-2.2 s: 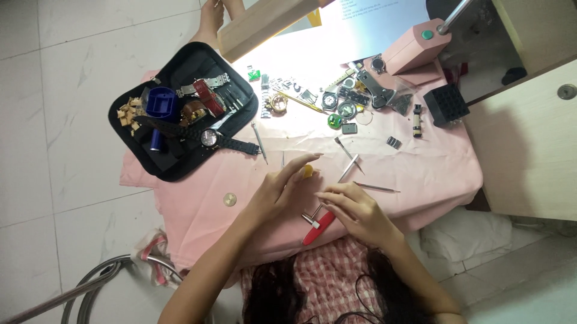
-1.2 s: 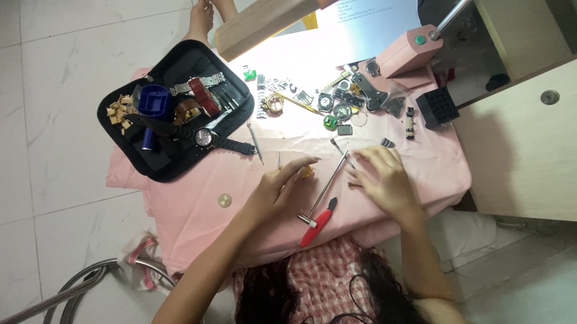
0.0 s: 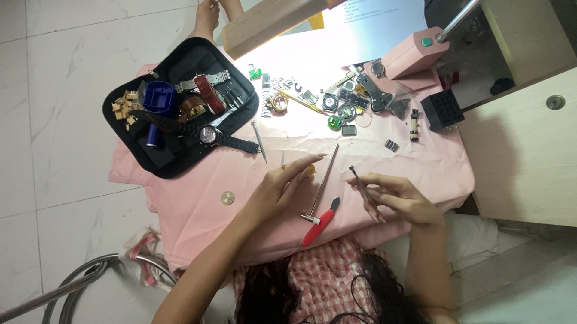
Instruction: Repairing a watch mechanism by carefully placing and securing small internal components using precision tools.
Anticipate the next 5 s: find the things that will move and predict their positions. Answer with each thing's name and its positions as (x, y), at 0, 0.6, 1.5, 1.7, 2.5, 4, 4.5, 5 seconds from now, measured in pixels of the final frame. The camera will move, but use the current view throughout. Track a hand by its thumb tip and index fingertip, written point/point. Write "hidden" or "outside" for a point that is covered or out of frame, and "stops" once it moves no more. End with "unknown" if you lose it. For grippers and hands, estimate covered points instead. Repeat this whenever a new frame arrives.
precision screwdriver with dark cap: (362, 187) (341, 195) (327, 183) (321, 186) (320, 187) (322, 178) (331, 173) (361, 151)
right hand: (373, 190)/(350, 177) (336, 203)/(329, 201) (317, 181)/(319, 177) (313, 183)/(313, 180) (313, 185)/(312, 183) (315, 178)/(316, 175) (322, 171)/(324, 168) (357, 146)/(366, 149)

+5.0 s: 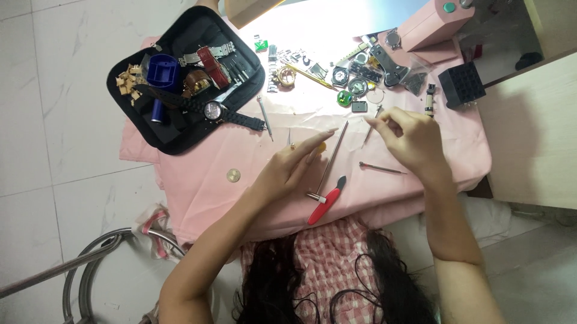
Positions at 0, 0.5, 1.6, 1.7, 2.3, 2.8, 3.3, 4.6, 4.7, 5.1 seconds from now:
slim silver pin punch tool: (265, 119) (264, 119) (363, 147) (358, 162) (338, 164) (335, 161) (332, 160) hidden hidden hidden
left hand: (313, 157)/(333, 133) (315, 170)/(338, 151) (308, 152)/(325, 129) (307, 150)/(322, 126) (315, 157)/(328, 131) (314, 157)/(328, 131) (312, 154)/(327, 129) (317, 163)/(325, 130) (320, 164)/(326, 134) (323, 168)/(332, 147)
right hand: (368, 123)/(377, 127) (262, 114)/(265, 104) (357, 151)/(360, 149) (352, 161)/(352, 157) (329, 161)/(329, 160) (325, 161)/(326, 158) (322, 161)/(323, 155) (319, 162)/(322, 165) stops

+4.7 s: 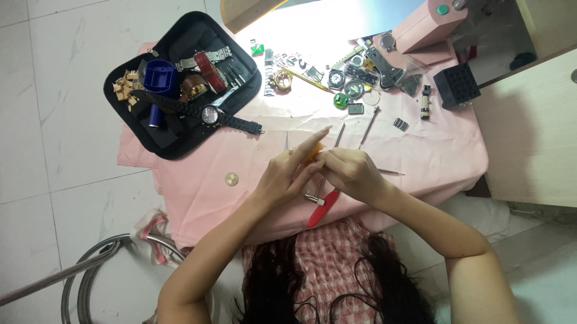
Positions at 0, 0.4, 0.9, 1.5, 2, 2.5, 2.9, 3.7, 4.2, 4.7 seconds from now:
small metal watchmaker's hammer: (328, 162) (328, 162) (328, 162) (328, 162) (328, 162) (328, 162) (335, 167) (358, 192) (365, 169) (360, 162)
left hand: (318, 166)/(323, 136) (321, 170)/(329, 149) (320, 171)/(326, 154) (317, 170)/(326, 151) (317, 170)/(330, 153) (311, 170)/(322, 162) (312, 169)/(323, 162) (311, 169)/(320, 164) stops
right hand: (318, 164)/(321, 165) (320, 165)/(323, 165) (321, 165)/(327, 168) (321, 168)/(325, 167) (324, 166)/(329, 170) (335, 164)/(331, 162) (349, 154)/(343, 150) (379, 179)/(377, 179) (391, 161)/(391, 163) (383, 156)/(385, 164)

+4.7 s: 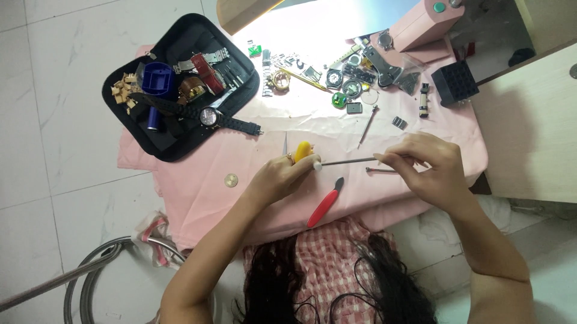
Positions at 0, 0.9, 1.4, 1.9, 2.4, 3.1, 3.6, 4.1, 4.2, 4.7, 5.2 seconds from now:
small metal watchmaker's hammer: (355, 161) (359, 160) (383, 161) stops
slim silver pin punch tool: (318, 164) (319, 163) (318, 167) (322, 170) (347, 165) (337, 178) (329, 174) (333, 163) (330, 167) (321, 164) (318, 149)
yellow plastic holder: (302, 151) (302, 150) (303, 151) (306, 152) (311, 153) (303, 146) (275, 129) stops
small metal watch band piece: hidden hidden hidden hidden hidden (314, 154) (298, 137) stops
left hand: (307, 169)/(315, 164) (306, 167)/(314, 163) (308, 170)/(317, 163) (310, 172)/(321, 162) (317, 175)/(330, 153) (312, 157)/(319, 125) (291, 136)/(273, 101) (287, 134)/(269, 100) stops
right hand: (379, 155)/(382, 163) (370, 158)/(375, 155) (319, 165)/(320, 163) (320, 165)/(325, 164) (335, 158)/(346, 159) (331, 186)/(331, 174) (325, 183)/(327, 172) (324, 178)/(326, 157) (326, 181)/(326, 162) (317, 175)/(321, 160) (306, 159)/(309, 148)

